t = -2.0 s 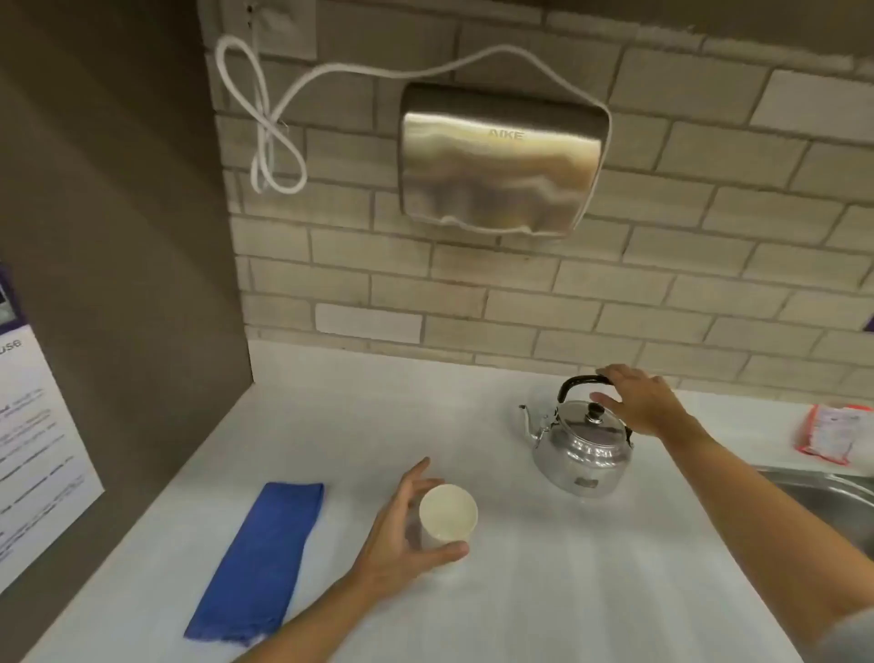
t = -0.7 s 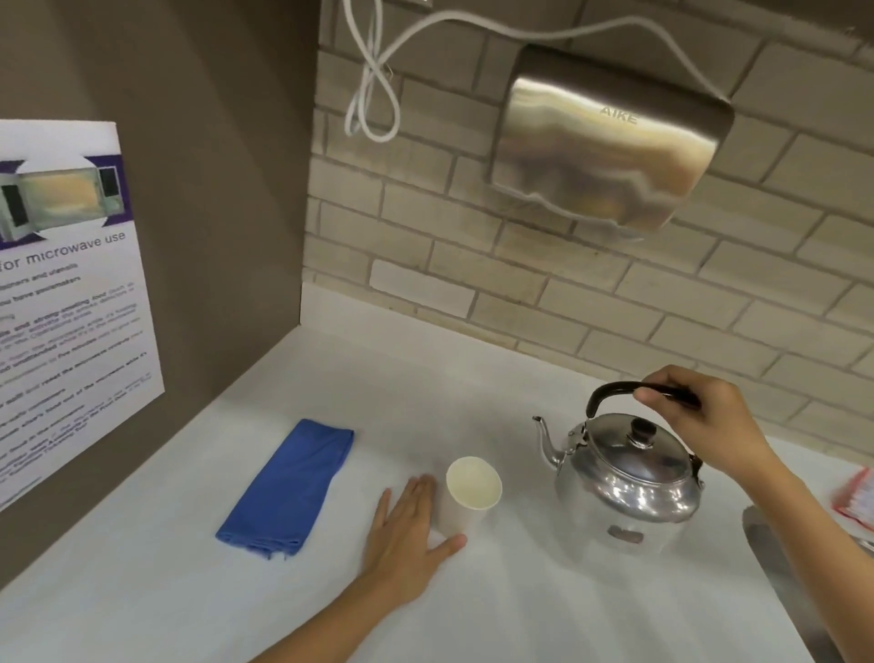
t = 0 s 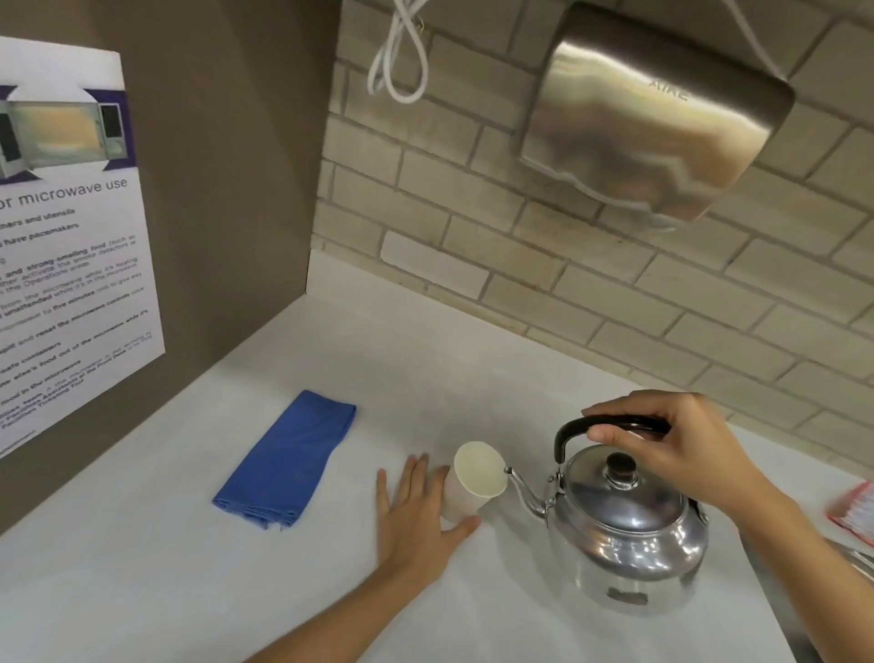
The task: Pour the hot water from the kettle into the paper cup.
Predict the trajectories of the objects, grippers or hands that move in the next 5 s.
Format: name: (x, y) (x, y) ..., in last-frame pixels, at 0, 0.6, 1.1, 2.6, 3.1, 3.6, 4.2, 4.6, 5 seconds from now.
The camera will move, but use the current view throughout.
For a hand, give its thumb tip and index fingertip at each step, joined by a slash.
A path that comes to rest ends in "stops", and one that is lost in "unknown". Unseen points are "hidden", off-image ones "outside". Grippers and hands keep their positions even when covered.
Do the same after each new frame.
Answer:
steel kettle with black handle: (627, 526) (625, 517) (621, 514) (623, 512) (625, 509) stops
right hand: (591, 437)/(584, 420) (571, 430)/(566, 414) (564, 426)/(559, 413) (561, 421)/(551, 407) (558, 415)/(549, 406) (552, 412)/(542, 398) stops

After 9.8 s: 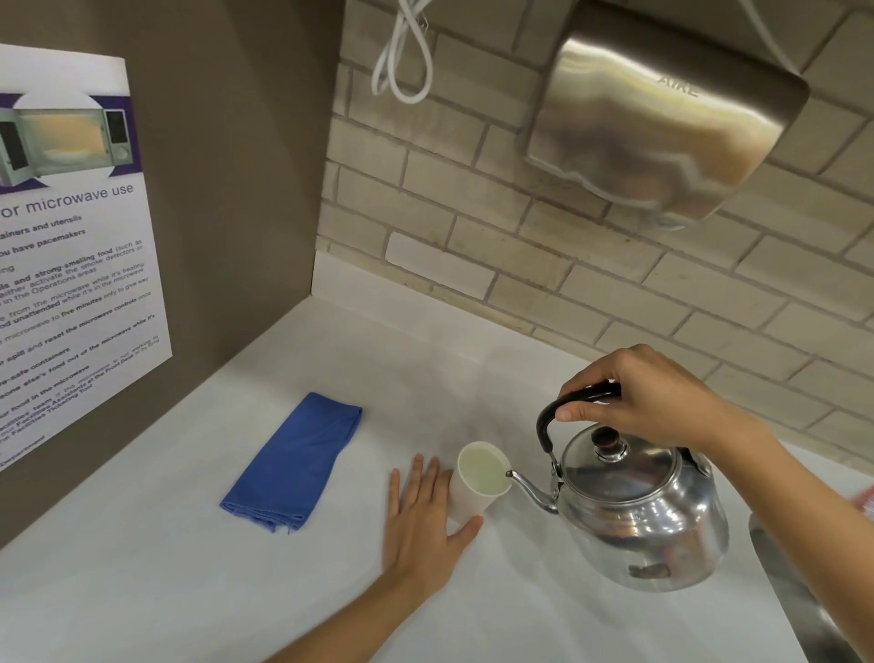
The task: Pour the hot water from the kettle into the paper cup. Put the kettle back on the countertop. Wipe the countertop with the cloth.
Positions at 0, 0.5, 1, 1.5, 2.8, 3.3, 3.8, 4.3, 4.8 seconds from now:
steel kettle with black handle: (639, 506) (624, 472) (618, 447) stops
folded blue cloth: (294, 462) (294, 462) (294, 462) (294, 462) (337, 403) (365, 441) (331, 494) (315, 640) outside
left hand: (480, 511)/(445, 459) (481, 512)/(446, 457) (481, 512)/(446, 456) (479, 511)/(444, 456) (201, 491)/(223, 438) (200, 491)/(221, 436) (210, 483)/(225, 441) (220, 491)/(246, 473) (363, 546)/(386, 523)
right hand: (560, 415)/(552, 402) (627, 396)/(637, 405) (648, 392)/(651, 395) (629, 386)/(631, 367) (318, 383)/(335, 356) (347, 414)/(369, 383) (291, 460)/(301, 418) (273, 601)/(280, 534) outside/(471, 626)

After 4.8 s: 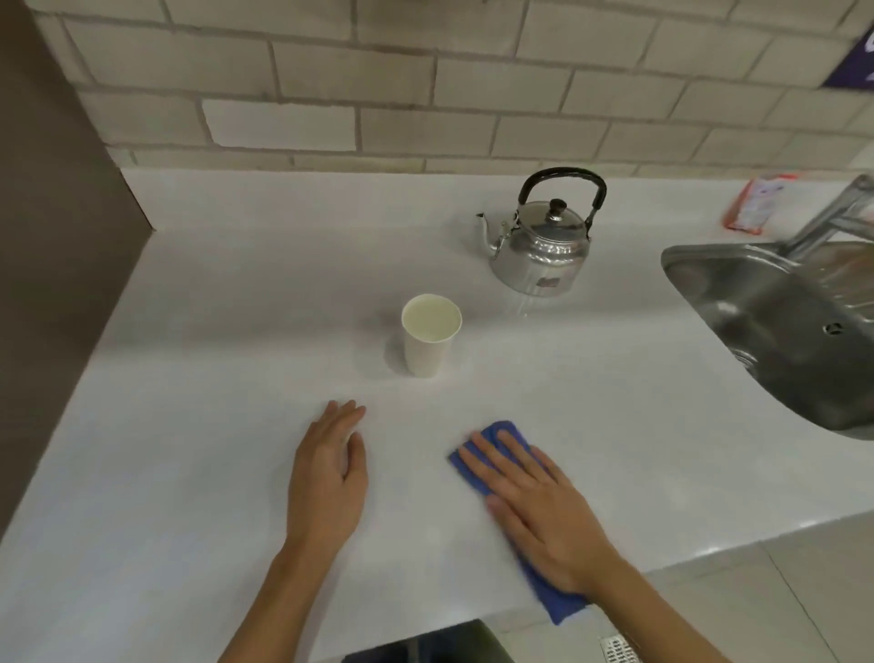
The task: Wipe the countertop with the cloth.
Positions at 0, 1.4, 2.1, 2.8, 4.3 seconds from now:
folded blue cloth: (527, 517) (550, 389) (605, 349) (501, 508) (312, 417)
left hand: (350, 440)/(362, 410) (424, 449)/(425, 413) (493, 434)/(489, 399) (438, 434)/(430, 407) (333, 387)/(328, 344)
right hand: (495, 495)/(473, 448) (526, 370)/(512, 337) (579, 329)/(574, 301) (473, 465)/(465, 410) (486, 433)/(475, 393)

